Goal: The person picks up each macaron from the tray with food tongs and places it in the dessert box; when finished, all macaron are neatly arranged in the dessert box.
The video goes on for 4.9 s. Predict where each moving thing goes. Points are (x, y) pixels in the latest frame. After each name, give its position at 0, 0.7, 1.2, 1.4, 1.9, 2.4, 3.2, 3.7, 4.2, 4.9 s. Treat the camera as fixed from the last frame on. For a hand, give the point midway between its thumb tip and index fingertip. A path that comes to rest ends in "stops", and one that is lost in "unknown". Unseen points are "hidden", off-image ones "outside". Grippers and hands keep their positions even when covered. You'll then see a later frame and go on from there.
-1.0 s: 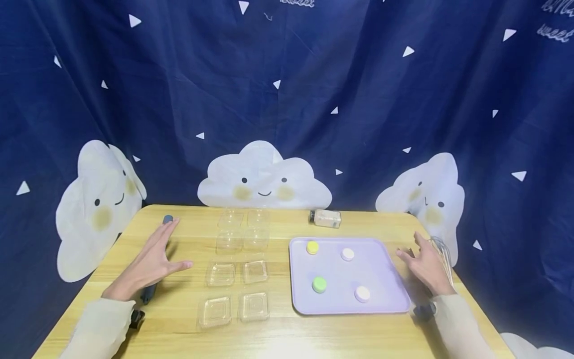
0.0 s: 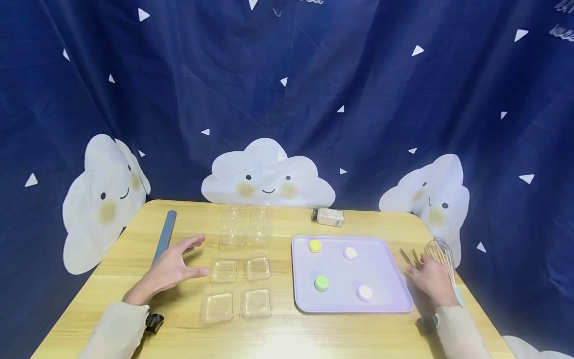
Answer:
metal food tongs: (413, 262) (413, 262) (413, 262) (410, 263) (408, 262) (409, 261) (403, 232) (372, 222) (345, 225) (329, 242)
left hand: (203, 254) (214, 263) stops
right hand: (415, 266) (416, 276) (414, 280) (411, 277) (410, 271) (412, 269) (406, 237) (375, 226) (352, 229) (334, 244)

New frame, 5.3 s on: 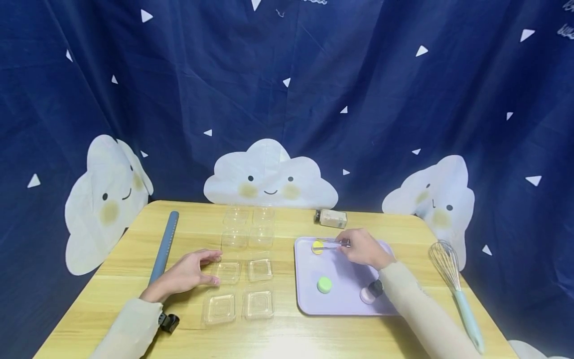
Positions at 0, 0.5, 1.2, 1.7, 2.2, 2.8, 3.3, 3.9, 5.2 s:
metal food tongs: (332, 244) (331, 247) (332, 246) (335, 238) (340, 223) (332, 208) (309, 204) (273, 215) (239, 263)
yellow macaron: (317, 247) (318, 247) (319, 245) (321, 234) (323, 217) (314, 199) (290, 195) (254, 211) (226, 267)
right hand: (337, 247) (337, 250) (336, 250) (338, 242) (341, 228) (332, 211) (311, 206) (274, 219) (246, 266)

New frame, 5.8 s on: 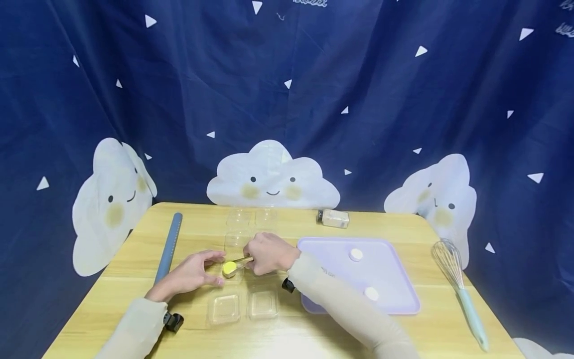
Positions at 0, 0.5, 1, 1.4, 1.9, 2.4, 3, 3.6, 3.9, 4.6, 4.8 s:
metal food tongs: (241, 262) (244, 260) (247, 255) (264, 239) (294, 217) (329, 210) (367, 219) (375, 246) (373, 251) (372, 257) (372, 258)
left hand: (223, 268) (222, 268) (223, 268) (216, 250) (232, 224) (249, 226) (257, 246) (254, 262) (255, 266) stops
right hand: (247, 267) (248, 266) (251, 257) (264, 241) (294, 220) (329, 212) (367, 223) (376, 249) (376, 255) (377, 261) (377, 262)

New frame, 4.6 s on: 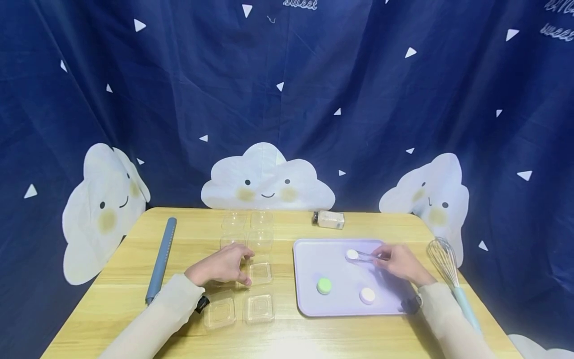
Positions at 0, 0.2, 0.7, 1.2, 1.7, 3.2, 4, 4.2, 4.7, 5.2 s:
metal food tongs: (368, 257) (368, 258) (368, 257) (369, 256) (368, 241) (313, 219) (279, 250) (277, 255) (274, 265) (273, 266)
pale pink macaron: (352, 255) (351, 255) (353, 254) (354, 252) (352, 236) (296, 213) (261, 247) (259, 255) (259, 267) (258, 270)
right hand: (372, 261) (373, 262) (373, 262) (373, 260) (372, 247) (314, 224) (281, 254) (280, 259) (278, 267) (276, 272)

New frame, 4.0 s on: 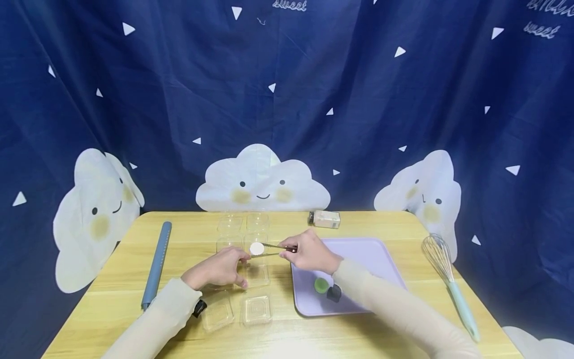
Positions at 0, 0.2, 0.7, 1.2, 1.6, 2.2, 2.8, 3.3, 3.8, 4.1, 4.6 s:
metal food tongs: (274, 250) (273, 255) (271, 265) (269, 267) (268, 267) (268, 266) (270, 262) (273, 253) (277, 249) (284, 242) (315, 231)
pale pink macaron: (257, 248) (255, 256) (255, 268) stops
left hand: (247, 275) (247, 277) (247, 276) (247, 275) (247, 275) (247, 275) (248, 275) (248, 275) (247, 266) (245, 248) (225, 270)
right hand: (277, 254) (276, 259) (274, 268) (272, 272) (272, 273) (273, 270) (272, 263) (275, 253) (278, 250) (284, 244) (314, 233)

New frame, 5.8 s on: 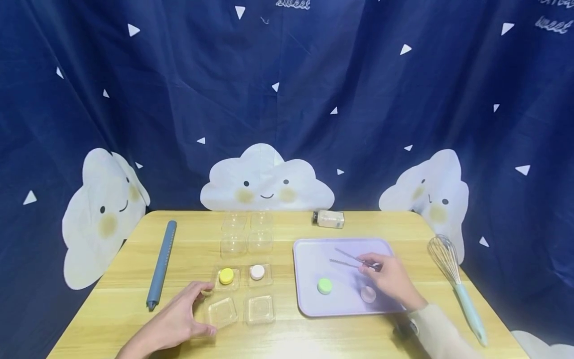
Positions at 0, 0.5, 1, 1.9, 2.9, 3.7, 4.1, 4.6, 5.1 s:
metal food tongs: (356, 261) (350, 276) (347, 284) (342, 286) (346, 257) (326, 221) (294, 224) (264, 244) (246, 280)
green macaron: (325, 286) (325, 286) (325, 286) (325, 286) (327, 248) (308, 211) (274, 217) (243, 240) (224, 284)
right hand: (357, 265) (351, 280) (346, 288) (344, 292) (346, 260) (327, 224) (294, 228) (264, 248) (246, 283)

